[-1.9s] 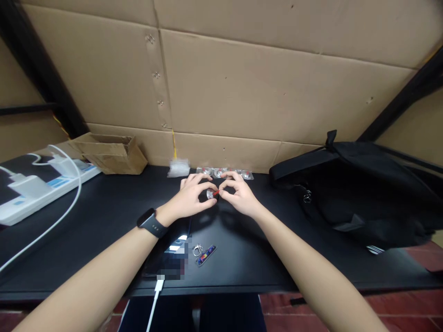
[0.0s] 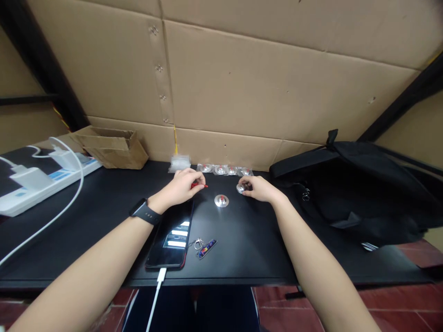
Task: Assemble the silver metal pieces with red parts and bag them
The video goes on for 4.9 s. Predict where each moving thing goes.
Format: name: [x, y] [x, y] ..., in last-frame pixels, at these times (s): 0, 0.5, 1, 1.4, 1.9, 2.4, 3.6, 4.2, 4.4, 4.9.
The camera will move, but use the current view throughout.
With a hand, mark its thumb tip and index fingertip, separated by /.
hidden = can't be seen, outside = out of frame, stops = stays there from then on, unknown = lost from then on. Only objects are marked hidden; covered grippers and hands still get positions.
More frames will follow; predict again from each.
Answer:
silver metal disc with red part: [221, 200] [221, 200] [221, 200] [221, 200] [221, 200] [221, 200] [220, 199] [220, 199] [219, 192] [218, 186]
silver metal disc: [241, 188] [231, 183] [214, 182] [214, 182] [216, 183] [217, 186] [208, 194] [212, 192] [212, 190] [215, 186]
small red part: [205, 186] [207, 184] [211, 182] [212, 183] [214, 183] [217, 186] [211, 189] [208, 189] [208, 186] [211, 185]
left hand: [203, 186]/[203, 187] [207, 185]/[207, 183] [212, 181]/[213, 181] [213, 182]/[215, 182] [212, 182]/[213, 181] [215, 185]/[215, 185] [212, 193]/[210, 193] [209, 191]/[210, 192] [209, 188]/[209, 189] [213, 186]/[212, 186]
right hand: [244, 194]/[240, 187] [234, 190]/[230, 179] [216, 192]/[216, 176] [214, 193]/[216, 175] [222, 181]/[219, 177] [220, 186]/[218, 188] [221, 198]/[221, 196] [224, 197]/[223, 199] [223, 191]/[222, 192] [219, 185]/[220, 186]

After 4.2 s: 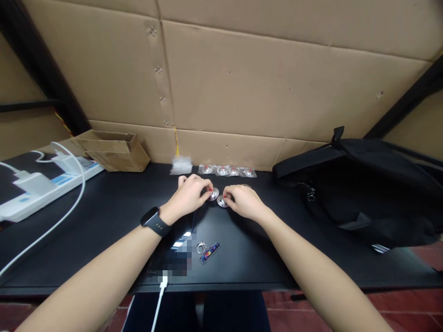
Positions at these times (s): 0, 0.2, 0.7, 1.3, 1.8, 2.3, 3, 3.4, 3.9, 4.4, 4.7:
silver metal disc with red part: [222, 201] [221, 194] [220, 187] [219, 188] [228, 181] [235, 178] [242, 172] [240, 172] [240, 173] [236, 199] [235, 200]
silver metal disc: [214, 194] [215, 192] [217, 187] [217, 188] [226, 181] [232, 178] [240, 172] [238, 172] [238, 173] [235, 200] [234, 201]
small red part: [210, 191] [210, 188] [212, 186] [213, 187] [220, 180] [227, 177] [234, 172] [233, 172] hidden hidden hidden
left hand: [211, 192]/[212, 194] [211, 190]/[211, 191] [215, 188]/[214, 187] [216, 189]/[216, 189] [185, 183]/[184, 182] [178, 177]/[178, 173] [217, 208]/[225, 208] [219, 220]/[230, 218] [219, 215]/[225, 209] stops
right hand: [227, 199]/[225, 201] [226, 193]/[224, 194] [221, 187]/[222, 187] [220, 189]/[218, 179] [224, 187]/[225, 174] [231, 182]/[231, 169] [237, 177]/[238, 165] [236, 179]/[235, 167] [237, 180]/[239, 164] [238, 206]/[230, 189] [236, 212]/[228, 196]

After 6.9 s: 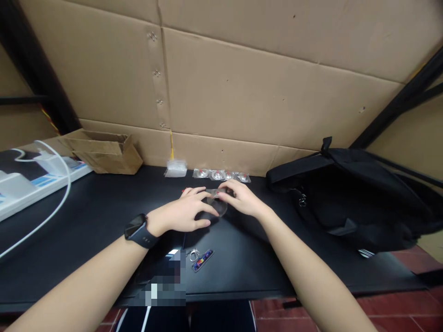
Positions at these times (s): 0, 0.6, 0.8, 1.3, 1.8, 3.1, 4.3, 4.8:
silver metal disc with red part: [219, 200] [219, 198] [220, 195] [220, 195] [217, 201] [215, 200] [242, 173] [235, 175]
silver metal disc: [217, 201] [217, 198] [218, 194] [218, 195] [215, 201] [213, 199] [241, 174] [234, 175]
clear plastic bag: [217, 202] [218, 198] [219, 193] [219, 194] [216, 201] [214, 199] [240, 174] [234, 175]
left hand: [208, 222]/[218, 218] [209, 200]/[209, 201] [209, 195]/[208, 196] [207, 198]/[210, 196] [210, 211]/[213, 200] [205, 203]/[204, 204] [192, 185]/[194, 188] [193, 202]/[181, 199]
right hand: [222, 196]/[219, 192] [226, 202]/[226, 203] [226, 197]/[229, 197] [228, 199]/[227, 187] [221, 211]/[222, 203] [220, 205]/[219, 194] [244, 175]/[243, 176] [243, 175]/[247, 173]

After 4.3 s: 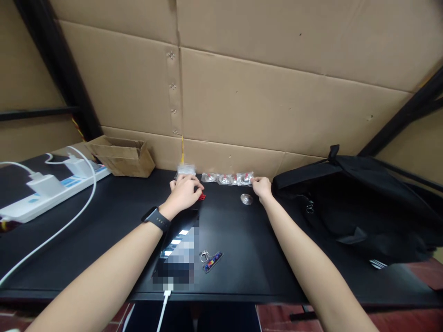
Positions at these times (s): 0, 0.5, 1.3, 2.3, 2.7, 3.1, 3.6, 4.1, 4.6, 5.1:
silver metal disc: [246, 198] [246, 198] [246, 198] [245, 198] [244, 197] [238, 191] [222, 192] [221, 193] [220, 193] [219, 196]
small red part: hidden hidden hidden hidden [201, 194] [210, 189] [217, 192] stops
left hand: [201, 189]/[203, 192] [202, 206]/[190, 202] [197, 220]/[194, 211] [199, 197]/[198, 197] [199, 194]/[199, 197] [207, 190]/[210, 189] [216, 191]/[217, 192] stops
right hand: [251, 180]/[250, 181] [250, 180]/[254, 178] [253, 188]/[256, 183] [246, 205]/[243, 195] [246, 204]/[244, 194] [239, 199]/[238, 187] [222, 204]/[225, 186] [220, 205]/[223, 188] stops

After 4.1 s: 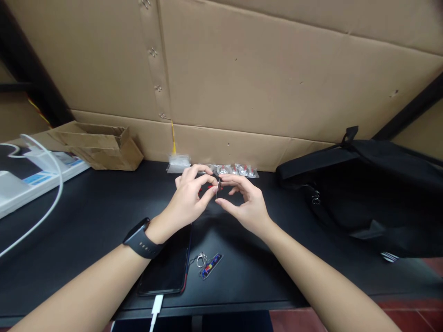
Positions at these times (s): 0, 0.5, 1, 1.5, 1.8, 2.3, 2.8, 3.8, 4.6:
left hand: [215, 187]/[217, 188] [213, 187]/[215, 187] [215, 187]/[215, 186] [214, 187]/[214, 190] [216, 188]/[215, 187] [215, 188]/[216, 178] [215, 188]/[215, 177] [216, 188]/[212, 178] [219, 188]/[211, 180]

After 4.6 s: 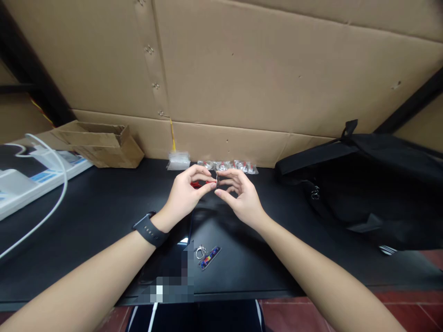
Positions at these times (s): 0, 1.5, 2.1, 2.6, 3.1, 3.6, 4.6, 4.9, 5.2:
silver metal disc: [217, 181] [217, 187] [214, 192] [224, 197] [224, 203] stops
small red part: [210, 182] [217, 187] [216, 192] [227, 195] [227, 201] stops
silver metal disc: hidden hidden hidden hidden hidden [245, 186] [224, 180] [217, 184] [216, 184]
small red part: hidden hidden hidden hidden hidden [198, 186] [212, 183] stops
left hand: [217, 184]/[209, 176] [216, 185]/[216, 186] [220, 199]/[220, 185] [192, 182]/[195, 180] [193, 190]/[193, 189] [198, 191]/[195, 193] [212, 181]/[211, 184] [214, 181]/[216, 182] [214, 182]/[215, 183]
right hand: [216, 192]/[222, 175] [223, 180]/[218, 188] [222, 188]/[222, 191] [230, 191]/[232, 195] [233, 190]/[234, 193] [247, 193]/[243, 182] [224, 190]/[225, 172] [217, 195]/[221, 175] [216, 195]/[220, 177]

